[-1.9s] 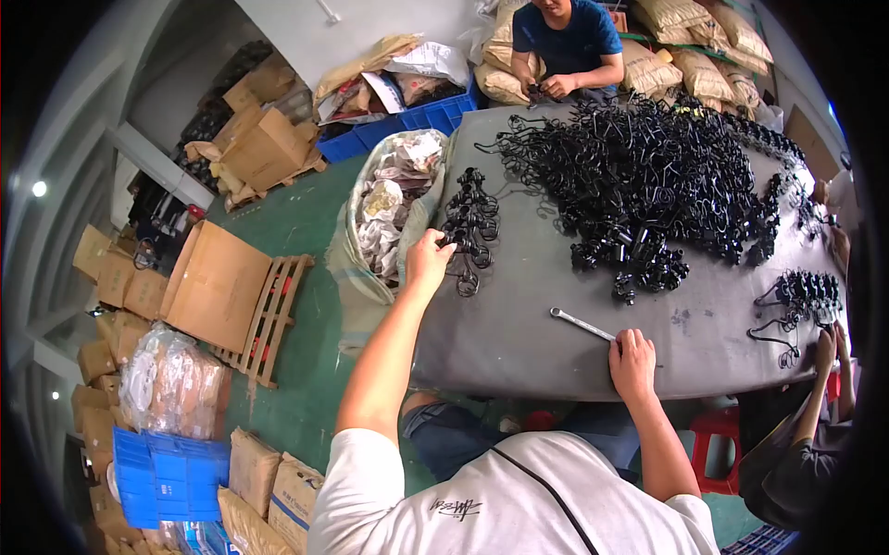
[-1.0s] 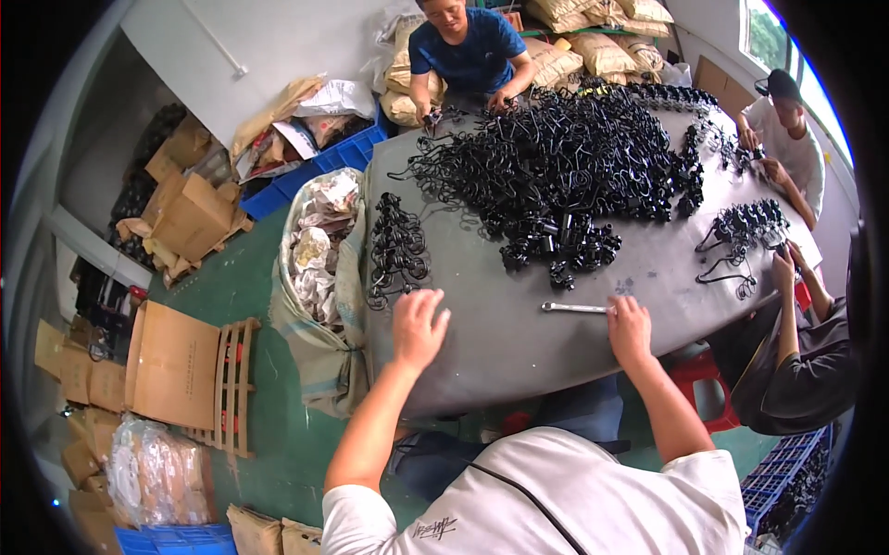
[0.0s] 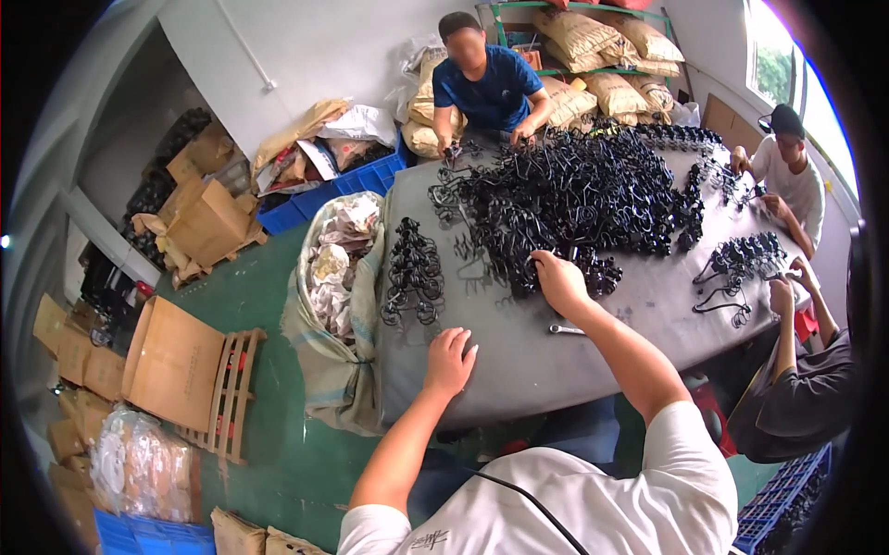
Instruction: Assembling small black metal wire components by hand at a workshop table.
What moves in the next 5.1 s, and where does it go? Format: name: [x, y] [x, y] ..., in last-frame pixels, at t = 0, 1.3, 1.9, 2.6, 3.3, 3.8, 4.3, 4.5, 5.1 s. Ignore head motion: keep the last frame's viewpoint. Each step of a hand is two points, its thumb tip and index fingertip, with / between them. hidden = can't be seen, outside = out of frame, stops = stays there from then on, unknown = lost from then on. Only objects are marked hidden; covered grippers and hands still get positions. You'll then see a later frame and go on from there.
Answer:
tangled bunch of black wire spring frames: [511, 257] [534, 331] [537, 336] [591, 303] [579, 258] [569, 279] [561, 294] [567, 293] [552, 289]
black V-shaped wire frame with two coil springs: hidden [471, 303] [466, 303] [494, 309] [490, 330] [494, 314] stops
left hand: [475, 350]/[469, 333] [504, 343]/[492, 315] [500, 322]/[489, 302] [493, 321]/[476, 282] [475, 321]/[494, 295] [538, 272]/[538, 278] [522, 277]/[525, 279] [527, 281]/[524, 270] [512, 270]/[510, 252]
right hand: [540, 264]/[537, 258] [588, 334]/[580, 307] [585, 362]/[585, 346] [648, 292]/[646, 284] [631, 273]/[630, 265] [612, 284]/[616, 273] [620, 312]/[621, 301] [626, 299]/[626, 287] [612, 319]/[602, 297]

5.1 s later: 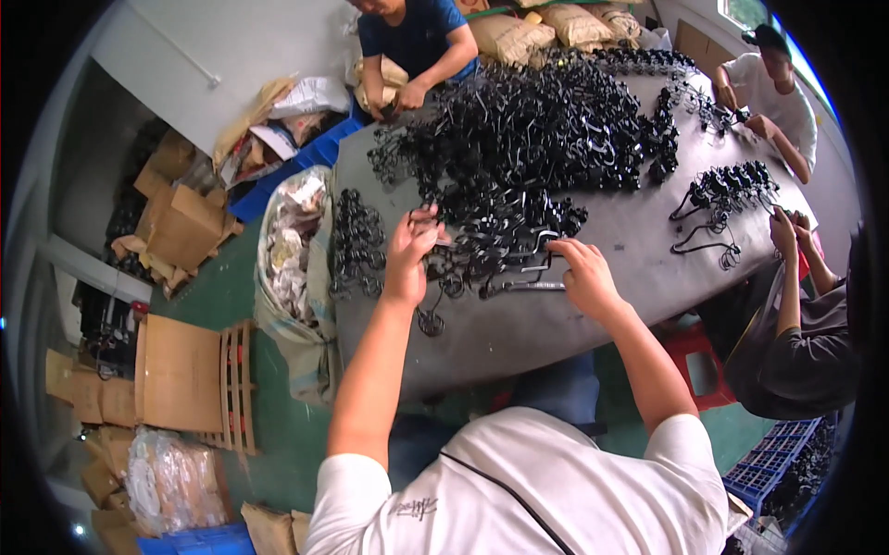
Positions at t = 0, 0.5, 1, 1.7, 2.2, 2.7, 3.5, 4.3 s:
tangled bunch of black wire spring frames: [495, 244] [508, 252] [521, 250] [511, 241] [505, 245] [525, 245] [532, 220] [506, 255]
left hand: [438, 233]/[439, 211] [477, 246]/[470, 219] [489, 249]/[469, 225] [469, 207]/[447, 205] [450, 209]/[440, 206] [469, 249]/[452, 230] [504, 228]/[480, 197] [490, 246]/[473, 207]
right hand: [574, 267]/[559, 244] [538, 253]/[532, 241] [562, 239]/[557, 223] [544, 265]/[561, 241] [554, 255]/[568, 236] [576, 248]/[583, 247] [583, 225]/[585, 243] [524, 279]/[538, 274]

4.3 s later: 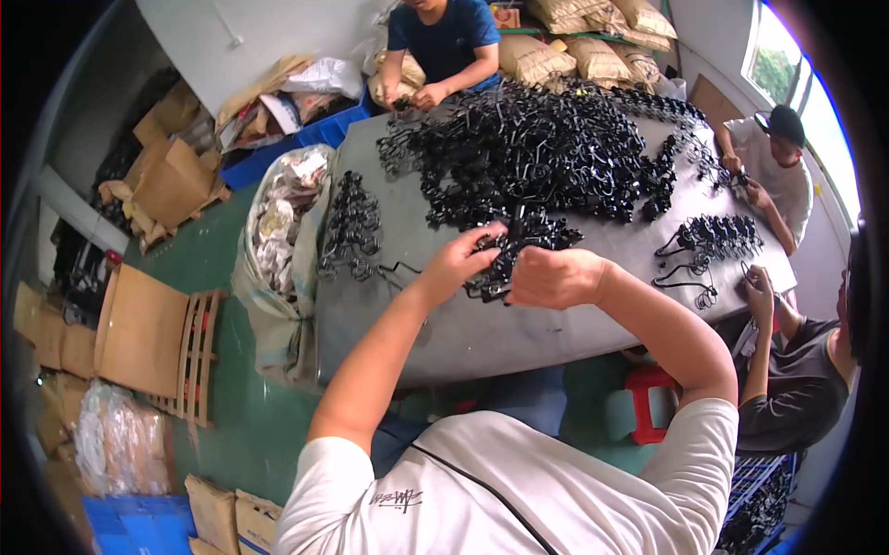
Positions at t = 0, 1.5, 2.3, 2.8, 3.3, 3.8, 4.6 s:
tangled bunch of black wire spring frames: [503, 258] [501, 251] [498, 235] [532, 253] [499, 184] [486, 194] [466, 199]
black V-shaped wire frame with two coil springs: hidden hidden hidden hidden hidden [580, 218] [551, 225]
left hand: [489, 247]/[477, 208] [447, 250]/[449, 228] [436, 175]/[434, 163] [515, 167]/[530, 162] [398, 118]/[395, 110] [380, 168]/[367, 166] [382, 180]/[369, 181]
right hand: [518, 283]/[531, 281] [533, 205]/[535, 198] [545, 195]/[543, 196] [562, 208]/[562, 206] [588, 150]/[583, 145] [602, 181]/[598, 188] [560, 208]/[556, 209]

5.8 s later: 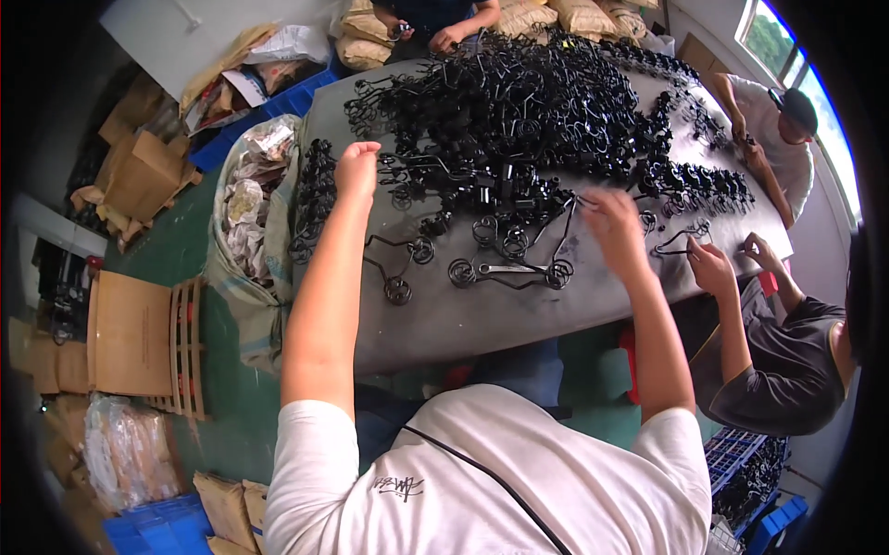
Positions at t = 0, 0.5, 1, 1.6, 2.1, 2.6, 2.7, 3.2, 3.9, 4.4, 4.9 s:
black V-shaped wire frame with two coil springs: [396, 261] [396, 261] [396, 261] [396, 261] [389, 281] [390, 278] [393, 275] [393, 242] stops
black V-shaped wire frame with two coil springs: [511, 276] [509, 264] [471, 242] hidden hidden hidden hidden hidden hidden hidden hidden
black V-shaped wire frame with two coil springs: [545, 233] [578, 223] [579, 208] [503, 274] [515, 234] [570, 246] stops
small black bolt clamp: hidden hidden hidden [433, 225] [433, 225] [432, 225] [436, 223] [458, 314] [442, 304] [437, 307] [444, 296]
left hand: [369, 161]/[375, 149] [509, 275]/[506, 247] [463, 195]/[479, 197] [474, 278]/[462, 250] [407, 303]/[410, 297] [404, 306]/[393, 279] [402, 302]/[393, 275] [395, 261]/[385, 234] [441, 311]/[442, 285] [444, 316]/[441, 291] [446, 306]/[444, 281]
right hand: [586, 214]/[587, 195] [576, 230]/[572, 202] [606, 233]/[595, 222] [568, 275]/[554, 266] [546, 253]/[535, 224] [462, 239]/[440, 207] [453, 226]/[435, 198] [463, 304]/[457, 294] [460, 305]/[469, 302] [460, 314]/[459, 303] [470, 299]/[471, 288]

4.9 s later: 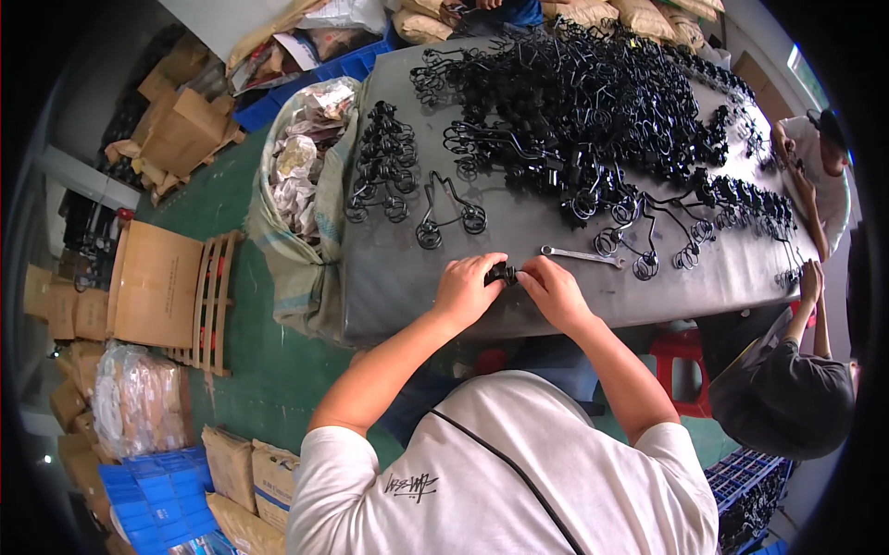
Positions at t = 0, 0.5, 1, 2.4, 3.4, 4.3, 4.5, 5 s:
black V-shaped wire frame with two coil springs: [447, 212] [447, 212] [447, 212] [447, 234] [467, 269] stops
small black bolt clamp: [501, 273] [510, 268] [509, 257] [513, 266] [453, 247] stops
left hand: [501, 284]/[502, 259] [504, 277]/[506, 252] [505, 264]/[505, 239] [441, 259]/[443, 248] [457, 258]/[446, 244] [457, 260]/[447, 240] [456, 260]/[447, 241] [459, 264]/[452, 236]
right hand: [526, 280]/[528, 269] [527, 272]/[530, 260] [538, 251]/[538, 241] [531, 271]/[522, 248] [480, 248]/[461, 228] [476, 245]/[465, 223] [473, 247]/[466, 226] [490, 251]/[482, 223]

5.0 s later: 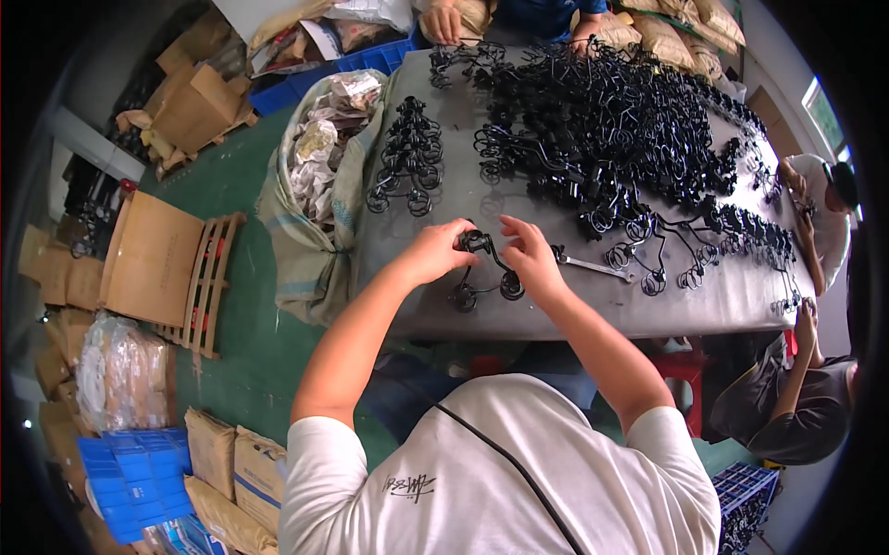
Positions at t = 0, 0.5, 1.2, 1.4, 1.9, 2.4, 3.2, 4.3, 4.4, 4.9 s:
left hand: [476, 263]/[471, 235] [471, 263]/[468, 233] [470, 263]/[470, 232] [470, 264]/[471, 232] [472, 262]/[471, 232] [471, 262]/[451, 254] [450, 254]/[447, 263] stops
right hand: [507, 253]/[501, 226] [544, 256]/[551, 237] [494, 239]/[492, 235] [487, 238]/[489, 236] [478, 244]/[487, 233] [481, 238]/[484, 229] [523, 267]/[526, 257] [482, 267]/[481, 244] [521, 257]/[522, 236] [544, 255]/[548, 242]

